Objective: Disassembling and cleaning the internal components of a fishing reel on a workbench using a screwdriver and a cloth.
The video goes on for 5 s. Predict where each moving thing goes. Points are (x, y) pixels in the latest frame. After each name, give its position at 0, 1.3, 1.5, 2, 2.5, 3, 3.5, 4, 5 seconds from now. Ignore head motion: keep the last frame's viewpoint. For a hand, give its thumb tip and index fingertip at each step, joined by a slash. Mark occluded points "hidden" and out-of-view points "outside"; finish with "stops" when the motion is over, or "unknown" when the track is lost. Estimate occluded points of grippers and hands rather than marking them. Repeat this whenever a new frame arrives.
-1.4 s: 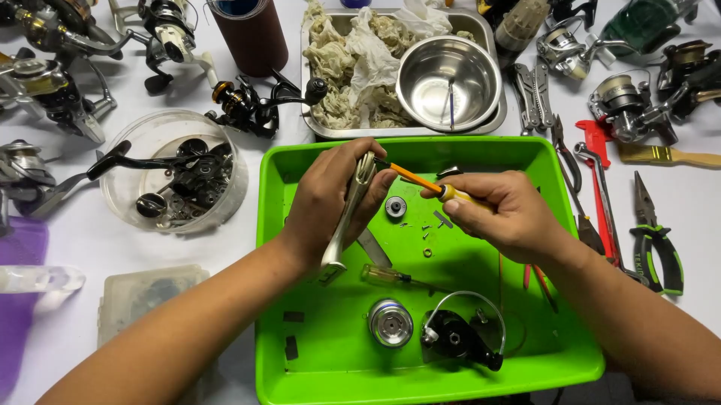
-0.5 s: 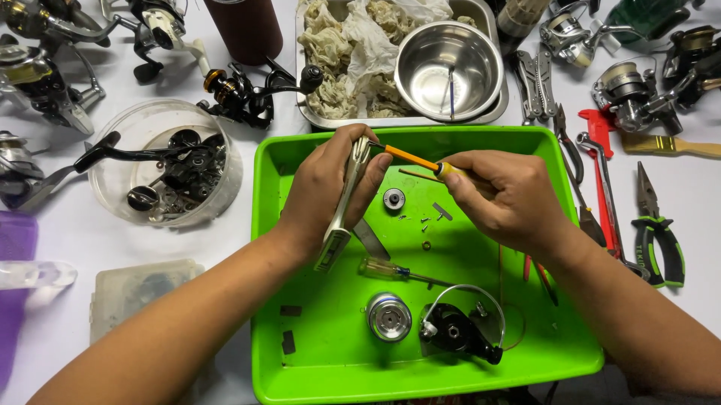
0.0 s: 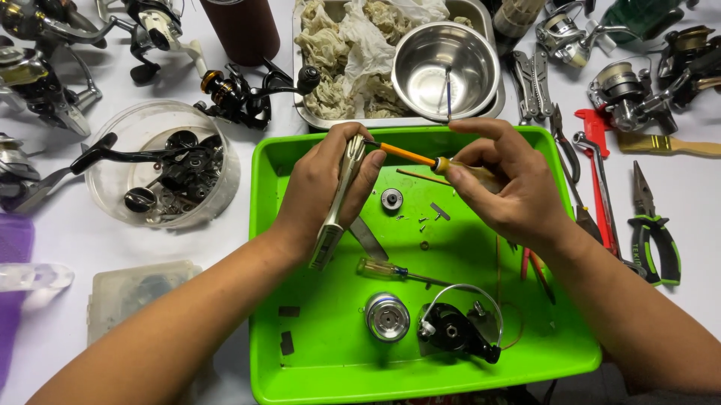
silver fishing reel body: (349, 171) (342, 165) (343, 165) (342, 166) (342, 166) (342, 167) (344, 167) (344, 172) (373, 186)
left hand: (383, 155)/(370, 139) (376, 149)/(364, 138) (377, 150)/(364, 138) (382, 154)/(364, 141) (380, 154)/(364, 141) (378, 154)/(363, 139) (378, 156)/(365, 141) (380, 158)/(366, 145) (397, 195)/(388, 143)
right hand: (454, 173)/(453, 124) (444, 186)/(455, 118) (451, 172)/(449, 121) (448, 179)/(457, 116) (444, 189)/(453, 119) (444, 190)/(444, 127) (445, 189)/(442, 135) (442, 177)/(433, 160) (395, 168)/(398, 172)

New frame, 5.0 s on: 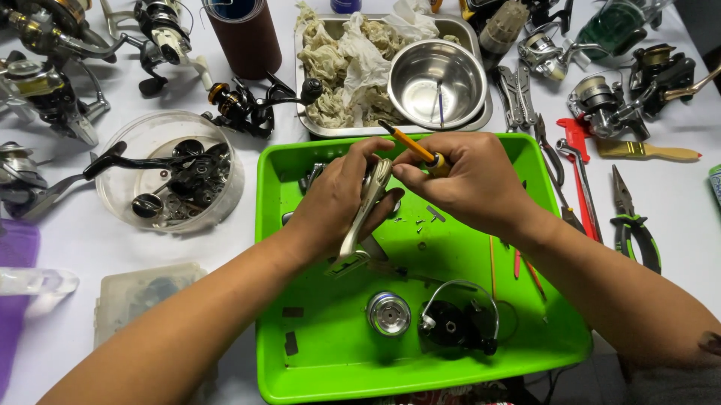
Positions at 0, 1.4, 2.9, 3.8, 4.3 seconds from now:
yellow-handled screwdriver with orange shaft: (433, 161) (480, 234) (467, 246) stops
silver fishing reel body: (374, 189) (320, 145) (372, 165) (378, 168) (375, 159)
reel side cover, silver with black inside: hidden (334, 132) (395, 167) (399, 173) (395, 166)
left hand: (397, 196)/(388, 149) (337, 143)/(329, 123) (398, 200)/(399, 141) (401, 207)/(404, 144) (397, 197)/(399, 135)
right hand: (395, 170)/(398, 174) (473, 249)/(466, 193) (398, 189)/(398, 166) (405, 194)/(400, 170) (403, 183)/(401, 159)

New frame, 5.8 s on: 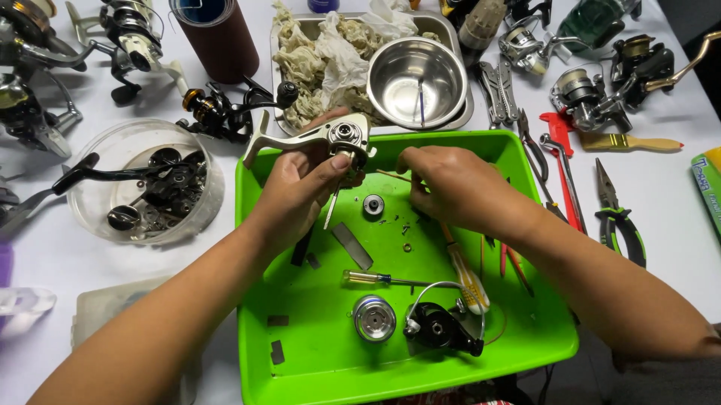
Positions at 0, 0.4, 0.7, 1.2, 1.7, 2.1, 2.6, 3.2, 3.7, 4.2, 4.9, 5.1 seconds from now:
silver fishing reel body: (329, 137) (329, 138) (326, 135) (312, 125) (325, 132) (325, 131) (326, 135) (346, 151) (347, 154) (348, 153) (349, 145) (350, 143)
reel side cover, silver with black inside: (348, 133) (349, 136) (346, 133) (331, 122) (345, 131) (345, 131) (347, 136) (367, 155) (368, 157) (369, 156) (408, 106) (412, 105)
thin wooden stick: (401, 178) (470, 107) (438, 134) (409, 147) (391, 152) (392, 156) (391, 155) (412, 173) (401, 199) (401, 211) (473, 103) (473, 98)
left hand: (347, 162)/(346, 116) (343, 167)/(352, 116) (342, 165)/(348, 111) (331, 154)/(330, 99) (353, 167)/(342, 105) (353, 170)/(343, 105) (352, 167)/(345, 104) (370, 181)/(363, 132) (375, 183)/(366, 129) (374, 182)/(365, 127) (364, 173)/(350, 131) (361, 174)/(347, 129)
right hand: (418, 191)/(408, 173) (462, 123)/(460, 115) (434, 143)/(433, 135) (406, 157)/(413, 151) (400, 151)/(399, 150) (397, 165)/(396, 154) (398, 157)/(396, 151) (380, 179)/(391, 164) (382, 180)/(386, 184) (387, 177)/(389, 186) (439, 123)/(428, 120) (445, 120)/(430, 115)

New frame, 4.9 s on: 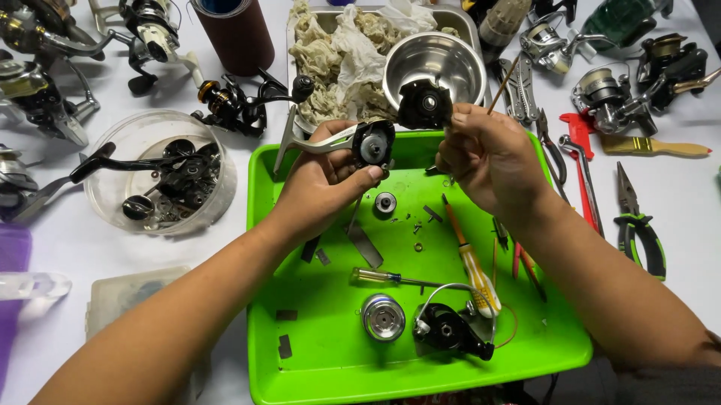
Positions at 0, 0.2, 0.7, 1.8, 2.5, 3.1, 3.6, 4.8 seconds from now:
silver fishing reel body: (363, 143) (363, 141) (342, 106) (341, 187) (343, 183) (310, 128) stops
reel side cover, silver with black inside: (425, 105) (428, 103) (425, 105) (420, 115) (416, 120) (385, 158) (389, 178) (388, 171)
thin wooden stick: (492, 104) (492, 98) (485, 101) (480, 104) (479, 104) (446, 132) (455, 98) (509, 98)
left hand: (377, 172)/(364, 128) (374, 172)/(361, 126) (348, 140)/(325, 86) (335, 206)/(316, 180) (337, 173)/(316, 129) (395, 180)/(387, 124) (395, 204)/(401, 148) (396, 198)/(394, 149)
right hand: (456, 122)/(444, 119) (462, 119)/(447, 114) (458, 119)/(479, 131) (452, 127)/(438, 120) (449, 129)/(432, 125) (419, 155)/(424, 165) (447, 111)/(439, 70) (476, 100)/(452, 84)

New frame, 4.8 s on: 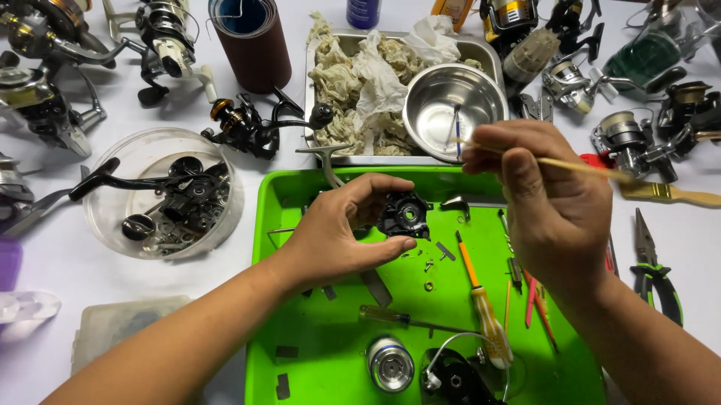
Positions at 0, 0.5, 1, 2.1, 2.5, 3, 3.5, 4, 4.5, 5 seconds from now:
reel side cover, silver with black inside: (406, 215) (398, 202) (399, 203) (398, 200) (396, 199) (397, 198) (398, 201) stops
thin wooden stick: (546, 161) (481, 171) (472, 171) (477, 155) (481, 146) (478, 150) (487, 145) (474, 170) (466, 176) (465, 176)
left hand: (412, 245)/(413, 192) (408, 233)/(403, 178) (407, 232)/(405, 170) (406, 231)/(401, 174) (404, 226)/(398, 173) (405, 227)/(399, 174) (405, 230)/(400, 174) stops
right hand: (510, 159)/(483, 138) (448, 187)/(460, 171) (442, 188)/(456, 177) (466, 164)/(467, 153) (471, 154)/(470, 147) (462, 157)/(465, 155) (473, 152)/(467, 148) (444, 180)/(445, 173) (435, 187)/(438, 179) (433, 188)/(435, 181)

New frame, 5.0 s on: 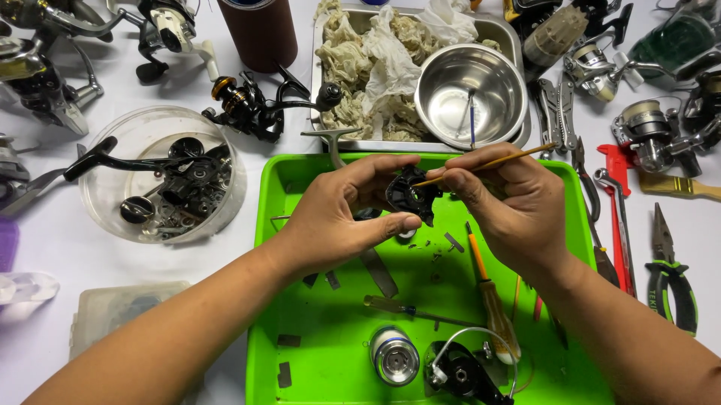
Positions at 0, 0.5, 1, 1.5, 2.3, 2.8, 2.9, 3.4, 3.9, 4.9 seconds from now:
reel side cover, silver with black inside: (412, 194) (412, 193) (413, 193) (412, 190) (403, 181) (403, 182) (403, 182) (403, 181) (405, 183) (412, 193)
thin wooden stick: (483, 165) (486, 162) (482, 164) (493, 157) (500, 169) (500, 172) (501, 173) (506, 173) (513, 170) (490, 171)
left hand: (417, 226)/(418, 161) (416, 224)/(419, 161) (416, 224)/(420, 159) (415, 222)/(418, 157) (407, 207)/(408, 151) (407, 210)/(407, 152) (407, 209)/(406, 152) (406, 212)/(404, 152) (410, 216)/(408, 155) (410, 219)/(421, 155)
right hand: (448, 178)/(451, 170) (454, 172)/(457, 169) (451, 176)/(449, 171) (462, 168)/(463, 162) (463, 180)/(472, 169) (461, 183)/(471, 173) (464, 183)/(473, 174) (470, 179)/(478, 175) (473, 176)/(482, 171) (450, 184)/(459, 173)

